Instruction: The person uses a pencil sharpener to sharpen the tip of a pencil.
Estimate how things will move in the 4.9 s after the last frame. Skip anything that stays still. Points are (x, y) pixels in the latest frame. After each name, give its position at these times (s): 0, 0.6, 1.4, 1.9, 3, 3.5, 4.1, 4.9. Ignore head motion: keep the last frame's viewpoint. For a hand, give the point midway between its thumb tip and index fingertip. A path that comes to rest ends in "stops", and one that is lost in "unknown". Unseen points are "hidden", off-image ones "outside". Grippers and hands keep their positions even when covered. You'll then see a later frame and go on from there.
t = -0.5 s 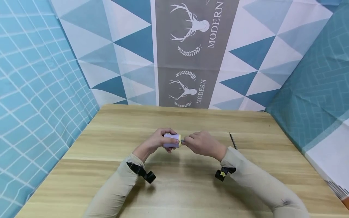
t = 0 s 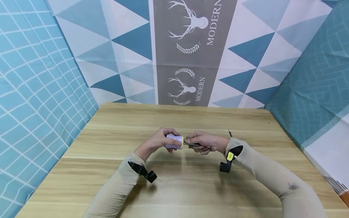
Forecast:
dark green pencil: (195, 145) (190, 140) (190, 142) (195, 144) (186, 141) (188, 141) (194, 145) (192, 139)

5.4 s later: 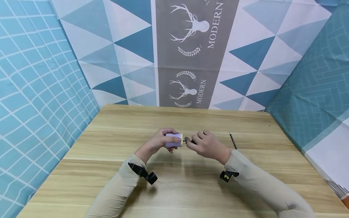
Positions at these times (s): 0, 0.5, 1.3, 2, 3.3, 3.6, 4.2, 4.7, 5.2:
dark green pencil: (190, 140) (189, 141) (197, 143) (192, 139) (197, 143) (189, 142) (190, 141) (186, 142) (198, 145)

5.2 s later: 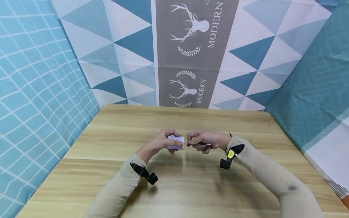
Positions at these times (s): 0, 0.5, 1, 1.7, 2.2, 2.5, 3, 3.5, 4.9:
dark green pencil: (198, 144) (193, 140) (187, 141) (198, 145) (193, 144) (195, 142) (188, 143) (187, 142) (186, 141)

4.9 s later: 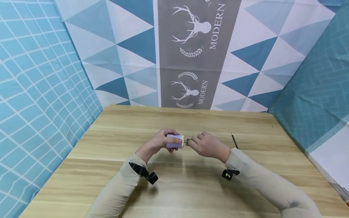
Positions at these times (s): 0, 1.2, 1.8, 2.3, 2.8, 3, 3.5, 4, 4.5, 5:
dark green pencil: (188, 142) (196, 142) (194, 144) (196, 144) (190, 143) (198, 145) (189, 142) (193, 140) (194, 141) (188, 143)

